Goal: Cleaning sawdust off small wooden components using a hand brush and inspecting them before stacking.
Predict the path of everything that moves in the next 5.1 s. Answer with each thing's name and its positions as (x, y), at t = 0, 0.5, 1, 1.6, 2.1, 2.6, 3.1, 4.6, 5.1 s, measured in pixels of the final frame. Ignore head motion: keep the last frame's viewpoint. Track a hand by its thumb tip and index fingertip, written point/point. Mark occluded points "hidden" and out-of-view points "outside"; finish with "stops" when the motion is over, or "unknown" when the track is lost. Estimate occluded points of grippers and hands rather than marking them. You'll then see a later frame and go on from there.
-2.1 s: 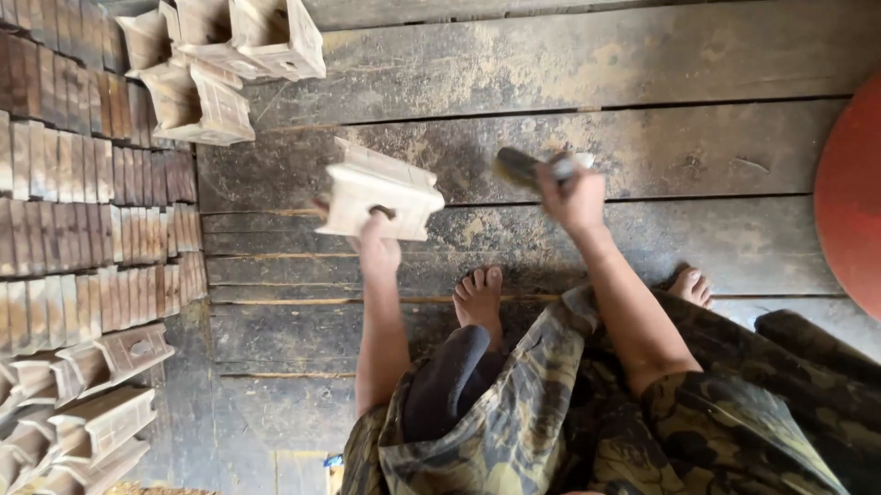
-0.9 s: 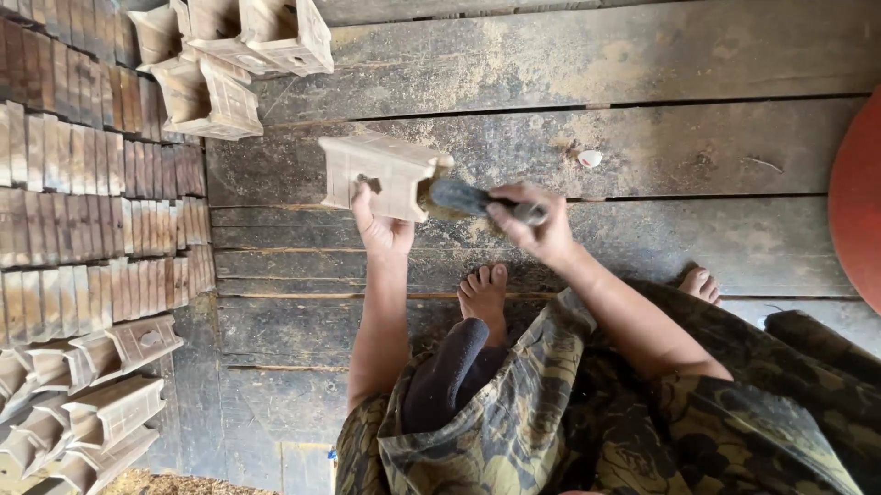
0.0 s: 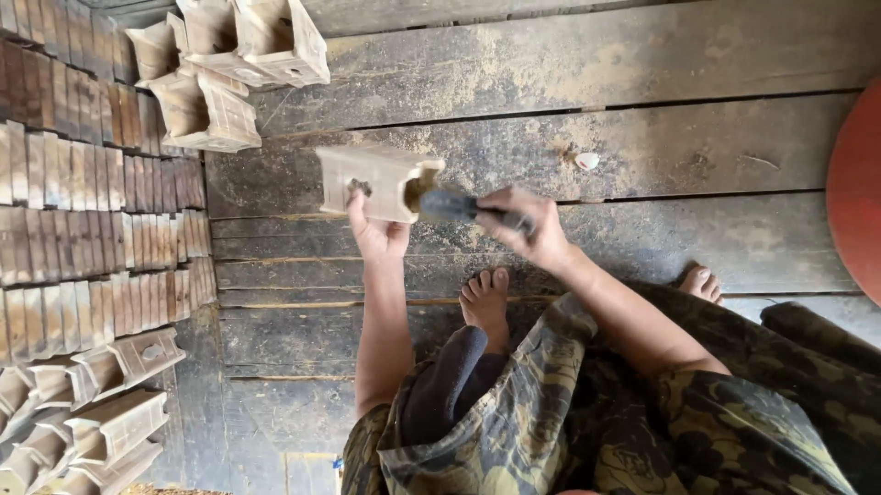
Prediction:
hollow carved wooden box: (379, 183) (395, 179) (381, 178) (335, 190) (379, 170) (382, 205) (387, 192) (400, 171) (416, 211)
hand brush with straw bristles: (452, 203) (472, 189) (460, 213) (543, 150) (457, 218) (538, 167) (506, 163) (477, 208) (461, 164)
left hand: (350, 174)/(363, 161) (387, 180)/(382, 182) (357, 186)/(369, 154) (310, 192)/(317, 160) (366, 185)/(361, 154) (423, 216)/(363, 198) (365, 200)/(388, 175) (419, 195)/(385, 158) (435, 252)/(400, 172)
right hand: (480, 216)/(479, 206) (460, 212)/(457, 201) (478, 233)/(474, 227) (550, 161)/(549, 158) (477, 235)/(473, 230) (557, 155)/(563, 155) (524, 186)/(526, 175) (482, 229)/(481, 228) (501, 176)/(507, 160)

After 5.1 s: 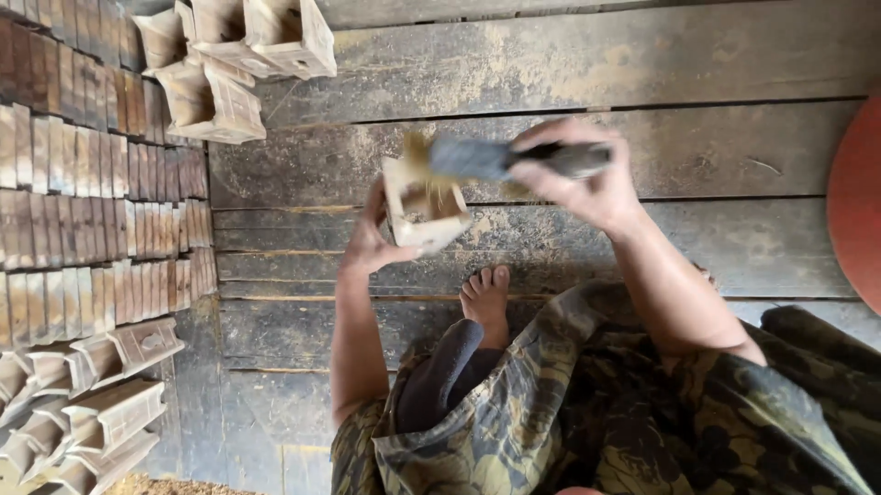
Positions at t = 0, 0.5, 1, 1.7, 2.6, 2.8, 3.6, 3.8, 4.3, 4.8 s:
hollow carved wooden box: (423, 206) (451, 233) (419, 200) (376, 186) hidden hidden hidden hidden hidden hidden
hollow carved wooden box: (209, 102) (209, 102) (209, 102) (209, 102) (209, 102) (209, 102) (209, 101) (230, 121) (402, 170) (393, 142)
hand brush with straw bristles: (471, 159) (489, 221) (538, 145) (548, 161) outside outside (706, 3) (720, 7) (534, 144) (458, 148)
left hand: (441, 248)/(407, 167) (448, 263)/(450, 189) (435, 202)/(411, 180) (359, 189)/(381, 169) (317, 290)/(279, 275) (298, 252)/(265, 246) (259, 148)/(212, 129) (263, 138)/(250, 151) (353, 210)/(389, 186) (370, 172)/(385, 151)
right hand: (510, 172)/(517, 157) (489, 221)/(492, 208) (587, 147)/(585, 147) (564, 164)/(565, 165) outside unknown

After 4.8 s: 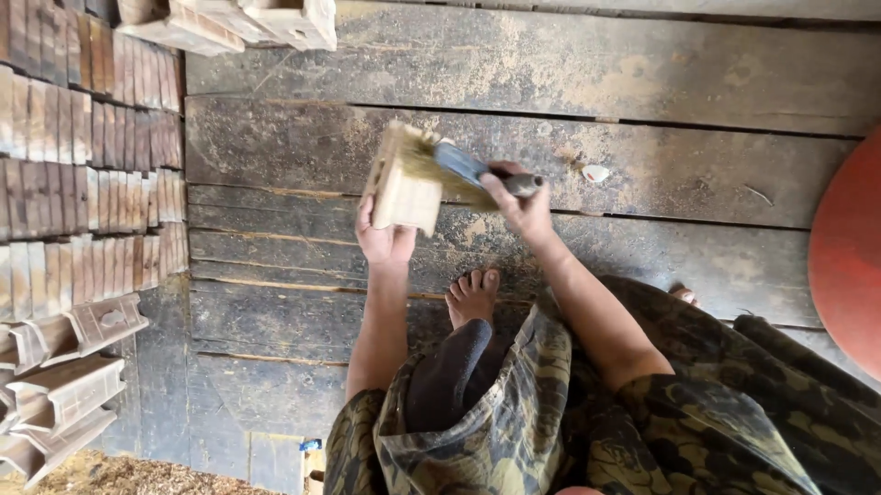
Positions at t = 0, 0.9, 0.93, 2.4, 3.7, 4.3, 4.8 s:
hollow carved wooden box: (406, 179) (402, 169) (406, 168) (404, 165) (396, 170) (440, 184) (390, 174)
hand brush with straw bristles: (465, 168) (498, 181) (481, 174) (484, 142) (500, 195) (492, 171) (494, 178)
left hand: (368, 183)/(385, 162) (358, 172)/(369, 146) (362, 174)/(372, 148) (380, 183)/(376, 154) (394, 192)/(399, 183) (397, 180)/(426, 164) (350, 183)/(373, 155)
right hand: (476, 181)/(480, 168) (508, 192)/(512, 184) (500, 192)/(503, 183) (523, 159)/(527, 144) (514, 193)/(526, 201) (485, 176)/(491, 160) (504, 186)/(506, 180)

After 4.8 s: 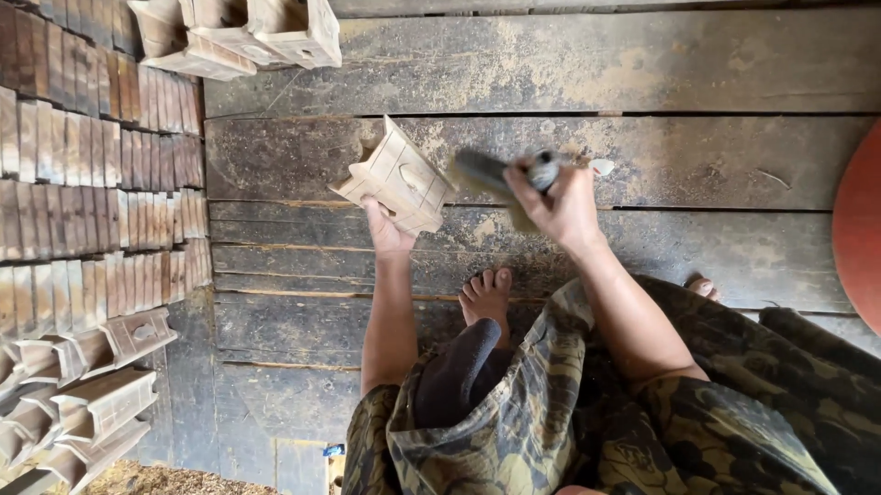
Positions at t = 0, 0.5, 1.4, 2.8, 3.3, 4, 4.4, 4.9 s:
hollow carved wooden box: (395, 179) (392, 174) (421, 184) (428, 179) (411, 171) (465, 185) (472, 192) (466, 198)
hand brush with straw bristles: (496, 176) (460, 182) (473, 195) (552, 129) (493, 208) (495, 251) stops
left hand: (361, 193)/(381, 165) (351, 190)/(374, 163) (384, 177)/(417, 153) (430, 187)/(395, 146) (407, 185)/(375, 163) (448, 227)/(429, 194) (413, 200)/(398, 193) (437, 207)/(398, 195)
right hand: (506, 183)/(508, 178) (480, 194)/(485, 190) (517, 163)/(517, 157) (601, 125)/(594, 123) (493, 234)/(490, 221) (497, 187)/(507, 159) (511, 200)/(521, 169) (504, 202)/(515, 171)

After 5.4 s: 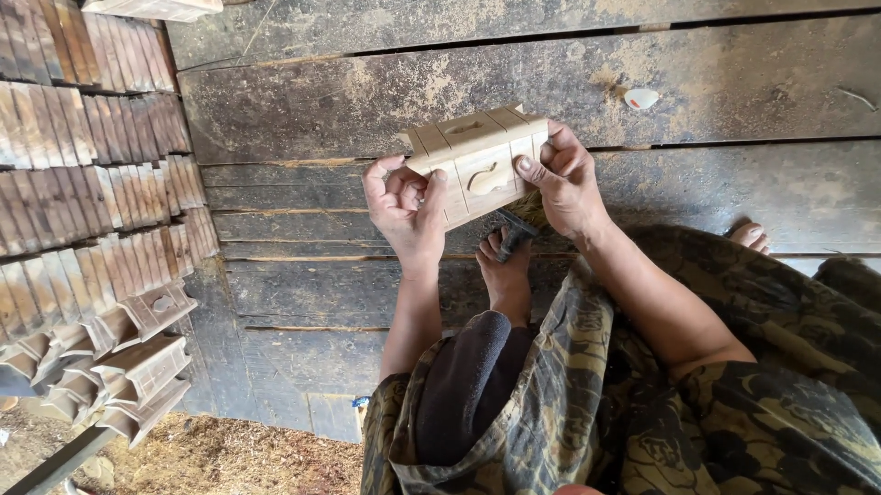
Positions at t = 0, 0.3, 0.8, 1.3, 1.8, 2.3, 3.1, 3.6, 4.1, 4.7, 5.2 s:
hollow carved wooden box: (476, 164) (475, 163) (419, 151) (391, 167) (391, 167) (429, 157) (405, 164) (427, 152) (406, 162) (402, 154) (412, 164)
hand brush with straw bristles: (520, 220) (520, 220) (499, 198) (526, 157) (501, 153) (467, 159) (482, 169) (480, 142) (538, 113) (498, 192) (521, 75)
left hand: (439, 170)/(400, 159) (407, 166)/(378, 157) (400, 164)/(395, 140) (338, 191)/(357, 143) (339, 171)/(366, 137) (397, 162)/(422, 146) (380, 168)/(401, 148) (403, 157)/(420, 148) (351, 156)/(387, 128) (371, 145)/(390, 129) (389, 156)/(396, 139)
right hand: (521, 159)/(528, 126) (522, 156)/(528, 125) (493, 206)/(493, 175) (582, 152)/(578, 155) (532, 119)/(542, 115) (491, 169)/(495, 170) (503, 155)/(520, 163) (496, 160)/(503, 155) (540, 130)/(548, 121) (509, 153)/(536, 163) (542, 104)/(541, 96)

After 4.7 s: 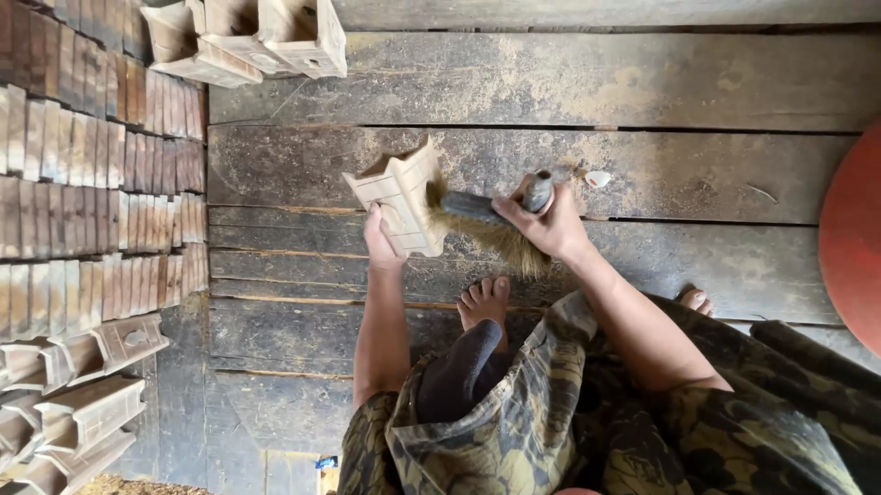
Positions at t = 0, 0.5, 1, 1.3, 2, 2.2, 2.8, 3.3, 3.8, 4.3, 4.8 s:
hollow carved wooden box: (399, 198) (408, 207) (433, 191) (407, 203) (410, 199) (414, 196) (415, 184) (406, 184) (413, 184) (417, 187) (396, 198)
hand brush with straw bristles: (485, 220) (504, 133) (495, 184) (485, 180) (501, 170) (486, 186) (480, 185) (500, 175) (499, 222) (496, 229) (492, 235)
left hand: (374, 187)/(391, 178) (389, 197)/(395, 186) (382, 184)/(406, 168) (378, 192)/(378, 175) (357, 198)/(378, 171) (364, 195)/(387, 172) (374, 188)/(374, 161) (402, 219)/(370, 178) (414, 225)/(380, 194) (422, 219)/(379, 188) (393, 226)/(378, 204)
right hand: (493, 196)/(514, 206) (520, 163)/(520, 155) (495, 186)/(504, 185) (497, 182)/(504, 174) (510, 162)/(523, 161) (505, 180)/(510, 179) (488, 197)/(495, 183) (506, 192)/(510, 184) (501, 245)/(490, 239) (511, 281)/(484, 245) (539, 212)/(568, 199)

